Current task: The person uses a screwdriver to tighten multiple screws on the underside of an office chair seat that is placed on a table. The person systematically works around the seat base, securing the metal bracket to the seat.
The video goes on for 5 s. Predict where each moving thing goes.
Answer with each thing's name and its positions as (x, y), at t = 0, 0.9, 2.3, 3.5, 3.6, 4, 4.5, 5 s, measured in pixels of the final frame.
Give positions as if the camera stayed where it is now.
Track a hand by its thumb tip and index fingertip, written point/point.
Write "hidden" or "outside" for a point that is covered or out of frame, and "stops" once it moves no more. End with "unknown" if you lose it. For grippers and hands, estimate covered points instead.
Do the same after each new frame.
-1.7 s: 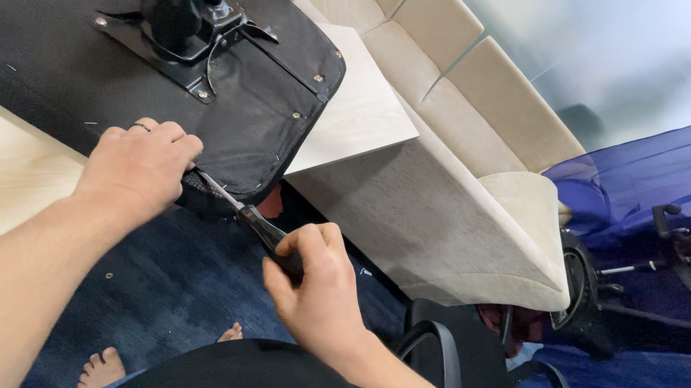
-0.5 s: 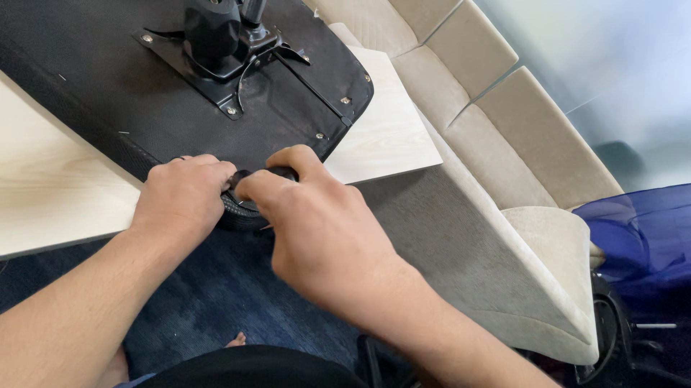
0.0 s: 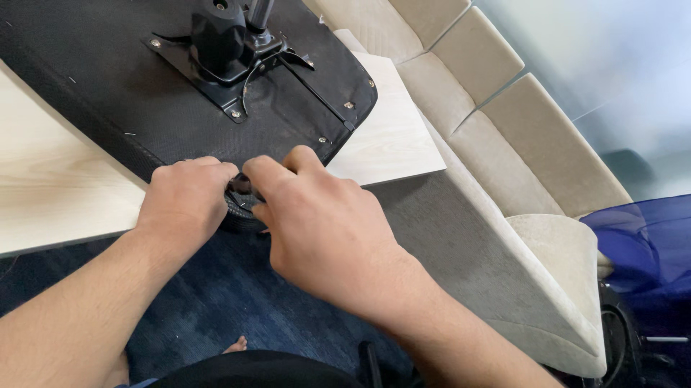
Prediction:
black-handled screwdriver: (244, 183) (245, 165) (240, 159) (246, 163) (243, 159) (246, 166) (240, 168) (251, 181)
left hand: (214, 177)/(229, 176) (220, 178)/(229, 180) (224, 180)/(232, 182) (223, 183)/(237, 183) (224, 184)/(237, 182) (225, 182)/(238, 181) (223, 181)/(234, 183) (236, 193)/(232, 194)
right hand: (262, 216)/(258, 179) (250, 183)/(263, 149) (256, 171)/(236, 129) (258, 153)/(285, 135) (254, 164)/(249, 124) (253, 150)/(276, 139) (241, 180)/(252, 152) (206, 221)/(219, 204)

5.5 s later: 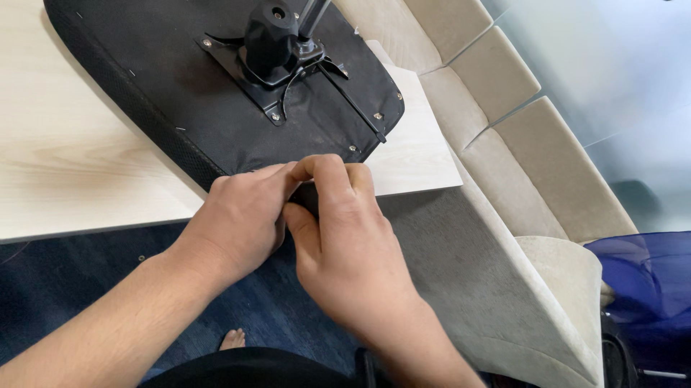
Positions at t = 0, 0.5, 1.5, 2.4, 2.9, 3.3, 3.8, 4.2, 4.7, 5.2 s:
black-handled screwdriver: (303, 195) (303, 205) (286, 184) (284, 171) (291, 173) (304, 176) (302, 188) (304, 182) (296, 191) (292, 188)
left hand: (286, 199)/(302, 175) (286, 201)/(300, 188) (272, 190)/(272, 171) (286, 194)/(285, 163) (279, 187)/(295, 162) (283, 188)/(292, 176) (275, 191)/(275, 155) (267, 189)/(273, 156) stops
right hand: (295, 212)/(306, 172) (290, 224)/(313, 197) (270, 192)/(290, 182) (290, 166)/(316, 172) (295, 193)/(300, 162) (306, 193)/(306, 154) (310, 191)/(331, 190) (350, 223)/(312, 189) (317, 256)/(305, 198) (310, 224)/(307, 202)

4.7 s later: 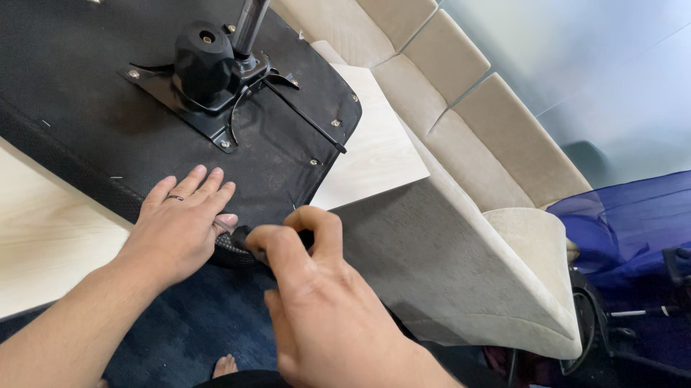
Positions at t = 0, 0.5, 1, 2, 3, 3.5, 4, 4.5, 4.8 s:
black-handled screwdriver: (244, 237) (244, 229) (232, 223) (247, 250) (262, 235) (259, 251) (268, 236) (277, 200) (274, 201)
right hand: (277, 302)/(256, 241) (268, 264)/(264, 239) (247, 254)/(241, 225) (289, 303)/(253, 271) (271, 254)/(284, 220) (274, 277)/(272, 235) (285, 255)/(285, 217) (305, 193)/(310, 177) (297, 198)/(304, 177)

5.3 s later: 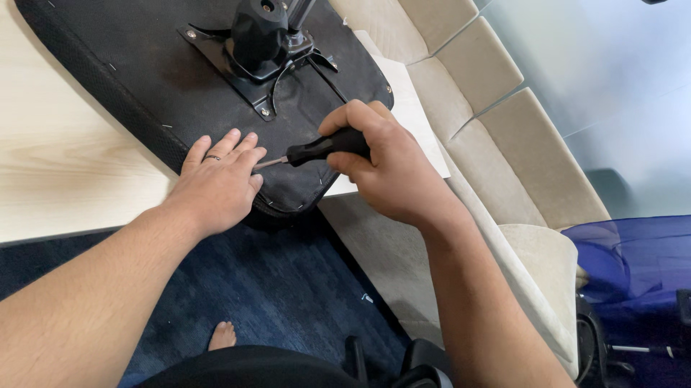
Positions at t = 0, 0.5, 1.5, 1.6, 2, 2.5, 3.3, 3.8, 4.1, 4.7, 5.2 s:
black-handled screwdriver: (309, 152) (302, 152) (307, 177) (305, 179) (299, 191) (302, 185) (306, 179) (305, 180) (305, 188) (310, 172) (310, 176)
left hand: (258, 176)/(261, 148) (258, 175)/(260, 147) (257, 174)/(261, 146) (256, 174)/(260, 146) (255, 175)/(260, 144) (255, 174)/(263, 142) (257, 172)/(261, 145) (256, 174)/(261, 144) (253, 174)/(260, 144) (254, 172)/(258, 145) (281, 176)/(275, 168)
right hand: (327, 161)/(325, 132) (320, 155)/(311, 129) (333, 204)/(322, 151) (330, 205)/(320, 159) (326, 225)/(314, 174) (326, 217)/(313, 161) (333, 174)/(345, 178) (321, 197)/(334, 178) (325, 225)/(317, 178) (326, 195)/(307, 154) (306, 201)/(312, 159)

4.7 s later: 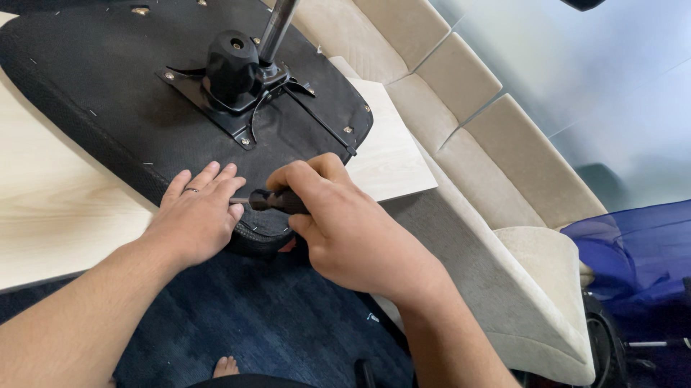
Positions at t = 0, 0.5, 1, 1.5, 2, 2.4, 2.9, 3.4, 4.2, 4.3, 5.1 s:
black-handled screwdriver: (272, 200) (272, 204) (280, 193) (282, 190) (291, 198) (275, 208) (282, 202) (294, 196) (280, 194) (283, 187) (291, 176)
left hand: (237, 205)/(239, 178) (258, 205)/(251, 199) (258, 199)/(270, 188) (267, 206)/(275, 184) (282, 224)/(280, 188) (270, 218)/(277, 184) (259, 197)/(280, 190) (260, 209)/(281, 193) (266, 199)/(274, 190) (269, 196)/(277, 184) (273, 199)/(276, 188)
right hand: (291, 220)/(267, 184) (271, 229)/(273, 188) (261, 201)/(287, 201) (271, 197)/(294, 200) (264, 195)/(290, 204) (277, 229)/(277, 192) (282, 225)/(278, 182) (276, 203)/(305, 199) (288, 211)/(280, 176) (288, 204)/(286, 174) (274, 178)/(305, 180)

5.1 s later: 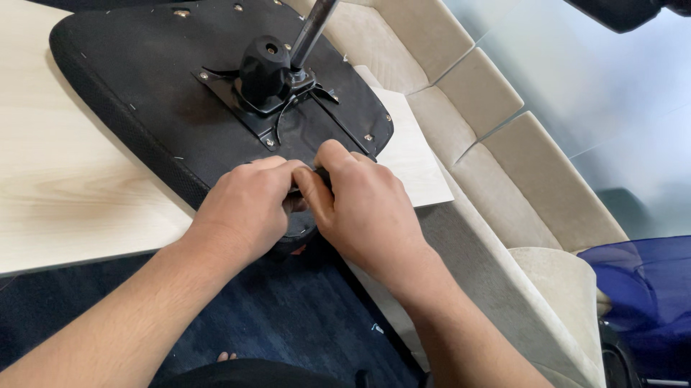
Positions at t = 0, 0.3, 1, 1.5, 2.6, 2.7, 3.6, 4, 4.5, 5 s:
black-handled screwdriver: (317, 176) (305, 183) (311, 180) (301, 179) (345, 227) (341, 221) (330, 193) (341, 178) (353, 160) (331, 222)
black office chair seat with metal bracket: (233, 100) (233, 100) (233, 100) (233, 100) (246, 110) (245, 108) (230, 103) (205, 102) (207, 106) (217, 117)
left hand: (298, 198)/(300, 187) (298, 200)/(297, 187) (303, 207)/(307, 188) (291, 203)/(301, 181) (164, 125)/(131, 119) (158, 105)/(130, 111) (137, 86)/(127, 91) (98, 122)/(78, 140) (89, 143)/(85, 151) (250, 185)/(241, 161)
right hand: (302, 177)/(330, 181) (304, 192)/(307, 172) (294, 181)/(323, 190) (289, 187)/(315, 182) (311, 252)/(325, 242) (308, 239)/(324, 234) (305, 219)/(328, 219) (324, 206)/(341, 197) (337, 188)/(351, 180) (325, 246)/(331, 240)

